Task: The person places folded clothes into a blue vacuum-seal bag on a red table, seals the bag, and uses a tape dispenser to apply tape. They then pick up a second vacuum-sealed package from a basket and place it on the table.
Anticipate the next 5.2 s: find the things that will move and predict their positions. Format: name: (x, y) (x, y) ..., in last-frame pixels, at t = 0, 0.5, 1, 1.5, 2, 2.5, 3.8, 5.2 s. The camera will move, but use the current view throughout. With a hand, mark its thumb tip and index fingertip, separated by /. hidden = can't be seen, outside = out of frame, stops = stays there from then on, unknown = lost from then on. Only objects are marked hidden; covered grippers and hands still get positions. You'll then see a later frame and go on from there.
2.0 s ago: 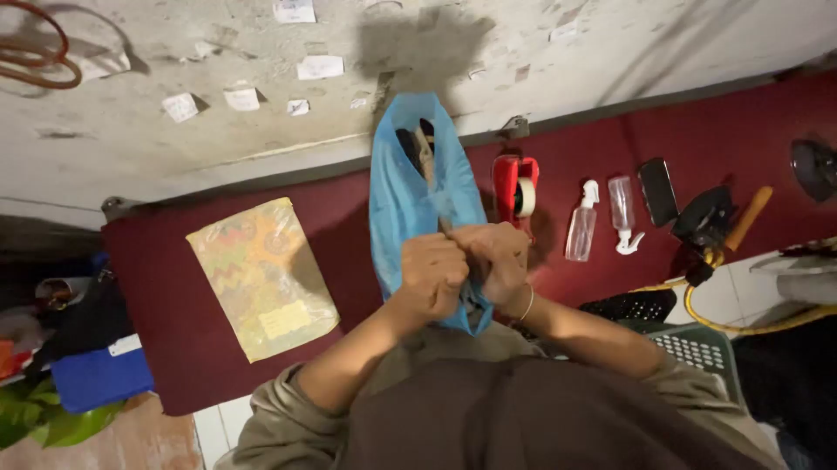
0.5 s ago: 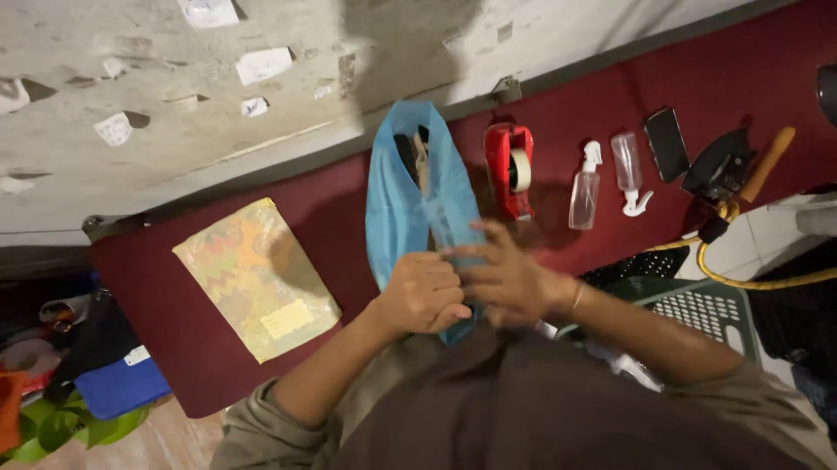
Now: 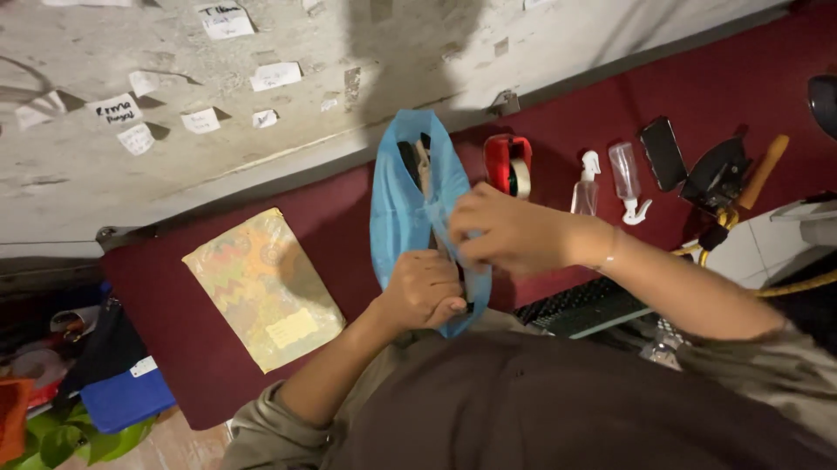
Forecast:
left hand: (469, 299)/(450, 296) (467, 296)/(446, 294) (471, 294)/(446, 294) (470, 291)/(446, 290) (463, 286)/(442, 288) (459, 297)/(439, 298) (486, 316)/(458, 313) (485, 301)/(454, 301)
right hand: (488, 268)/(480, 264) (485, 265)/(460, 259) (480, 261)/(452, 247) (494, 272)/(480, 262) (481, 297)/(471, 288) (502, 296)/(476, 197) (472, 290)/(453, 248) (434, 215)/(445, 199)

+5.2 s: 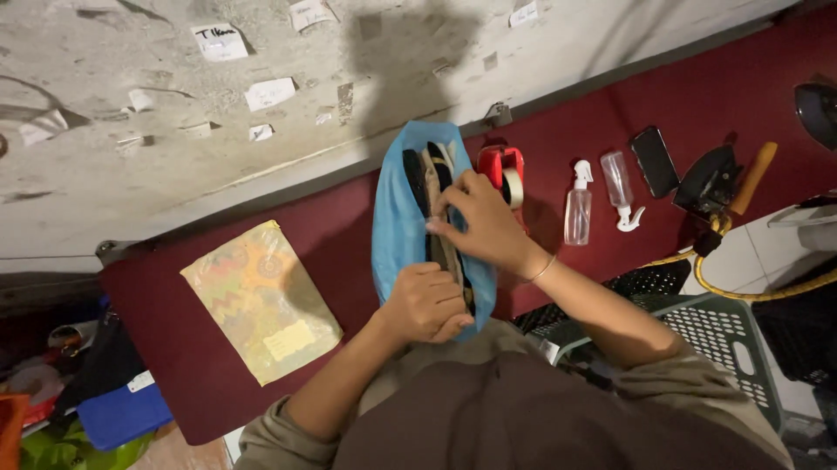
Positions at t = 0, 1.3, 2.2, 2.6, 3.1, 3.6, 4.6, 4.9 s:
blue plastic bag of folded clothes: (429, 227) (450, 238) (434, 255) (427, 263) (428, 259) (429, 254) (428, 255) (429, 269)
left hand: (479, 313)/(449, 314) (441, 226)/(432, 228) (445, 245)/(432, 241) (437, 258)/(408, 171) (440, 248)/(387, 161) (439, 248)/(386, 162) (448, 245)/(400, 164) (457, 243)/(408, 162)
right hand: (430, 230)/(441, 214) (505, 236)/(484, 199) (436, 274)/(449, 194) (427, 280)/(444, 197) (423, 274)/(458, 188) (530, 234)/(528, 231) (542, 249)/(543, 244) (433, 272)/(440, 188)

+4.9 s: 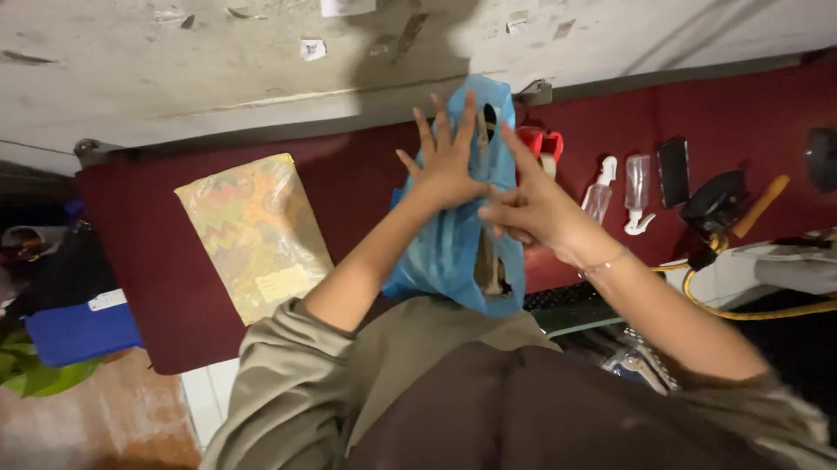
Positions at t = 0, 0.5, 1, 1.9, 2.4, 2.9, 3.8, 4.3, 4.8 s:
blue plastic bag of folded clothes: (464, 215) (451, 218) (453, 213) (459, 190) (465, 194) stops
left hand: (497, 195)/(469, 96) (492, 193)/(466, 91) (487, 199)/(465, 96) (445, 155)/(403, 89) (468, 299)/(443, 220) (463, 297)/(468, 240) (471, 298)/(483, 287) (467, 315)/(462, 304) (474, 330)/(469, 320)
right hand: (487, 212)/(508, 126) (467, 237)/(490, 158) (473, 246)/(479, 147) (513, 211)/(490, 173) (482, 294)/(489, 228) (489, 274)/(486, 261) (491, 285)/(483, 257) (491, 276)/(481, 253) (482, 285)/(482, 262)

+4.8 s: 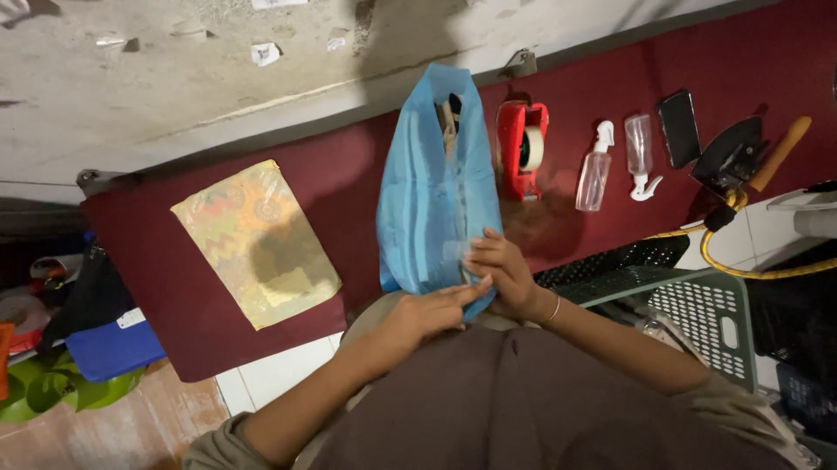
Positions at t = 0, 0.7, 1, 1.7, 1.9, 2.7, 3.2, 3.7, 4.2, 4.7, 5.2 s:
blue plastic bag of folded clothes: (439, 191) (443, 189) (437, 192) (435, 186) (436, 184) (429, 181) (433, 173) (440, 184) (446, 193) (454, 193) (468, 198)
left hand: (455, 333)/(449, 324) (453, 333)/(460, 295) (456, 281)/(414, 231) (453, 253)/(419, 221) (438, 248)/(427, 242) (435, 269)/(426, 239) (441, 264)/(433, 232) (428, 288)/(430, 267) (382, 151)/(373, 127) (349, 176)/(357, 165) (352, 202)/(388, 186)
right hand: (468, 283)/(464, 260) (471, 279)/(471, 252) (467, 278)/(460, 259) (457, 279)/(458, 261) (457, 273)/(455, 263) (455, 280)/(449, 281) (449, 265)/(448, 256) (473, 267)/(462, 248) (462, 287)/(508, 214) (467, 248)/(502, 178) (498, 153)/(484, 133)

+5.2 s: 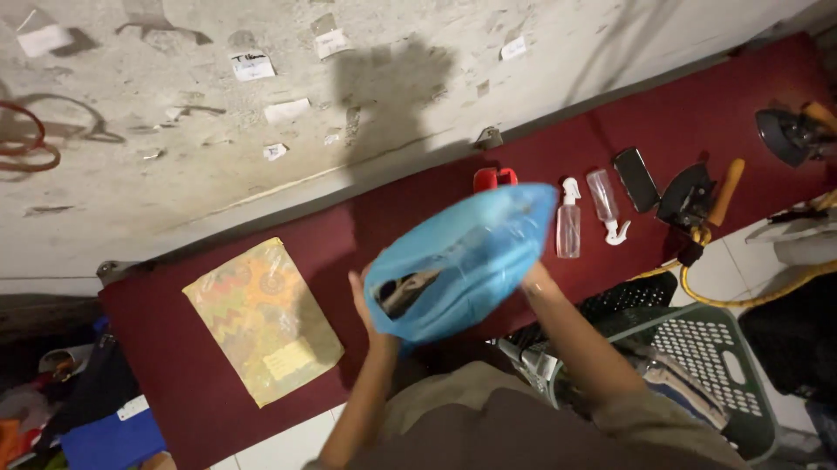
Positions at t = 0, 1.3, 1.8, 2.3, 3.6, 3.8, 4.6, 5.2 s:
blue plastic bag of folded clothes: (458, 264) (454, 242) (495, 239) (496, 241) (498, 232) (503, 235) (482, 251) (487, 241)
left hand: (352, 274)/(384, 257) (468, 334)/(435, 257) (494, 335)/(501, 269) (483, 332)/(509, 270) (477, 311)/(498, 283) (478, 315)/(499, 290) (452, 328)/(466, 310) (457, 318)/(478, 301)
right hand: (480, 224)/(466, 207) (493, 264)/(464, 226) (499, 321)/(524, 259) (486, 315)/(533, 257) (510, 308)/(496, 278) (511, 311)/(503, 286) (528, 262)/(524, 256) (524, 271)/(522, 276)

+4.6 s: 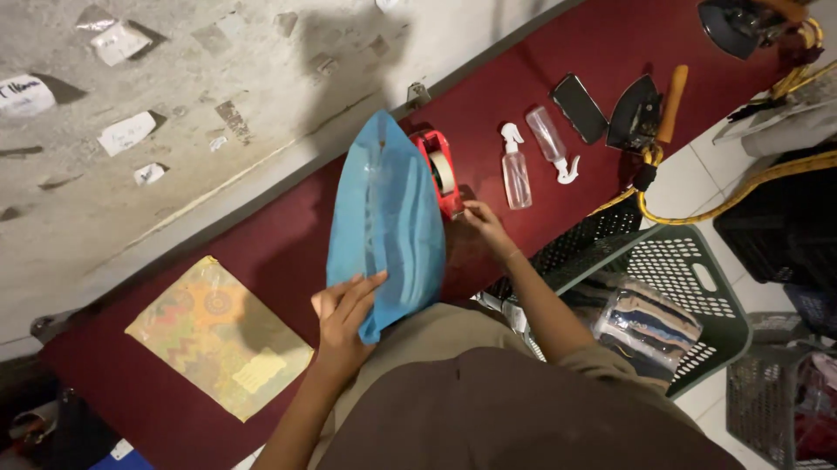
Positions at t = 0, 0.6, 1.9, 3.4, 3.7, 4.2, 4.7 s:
blue plastic bag of folded clothes: (385, 227) (386, 215) (366, 231) (382, 220) stops
left hand: (375, 313)/(379, 294) (377, 302)/(389, 282) (381, 306)/(394, 281) (384, 298)/(392, 288) (387, 302)/(389, 287) (385, 302)/(387, 289) (387, 309)/(389, 290)
right hand: (468, 210)/(464, 204) (468, 220)/(467, 224) (390, 253)/(365, 165) (479, 196)/(480, 188) (462, 200)/(458, 198) (469, 222)/(470, 226) (486, 219)/(487, 217)

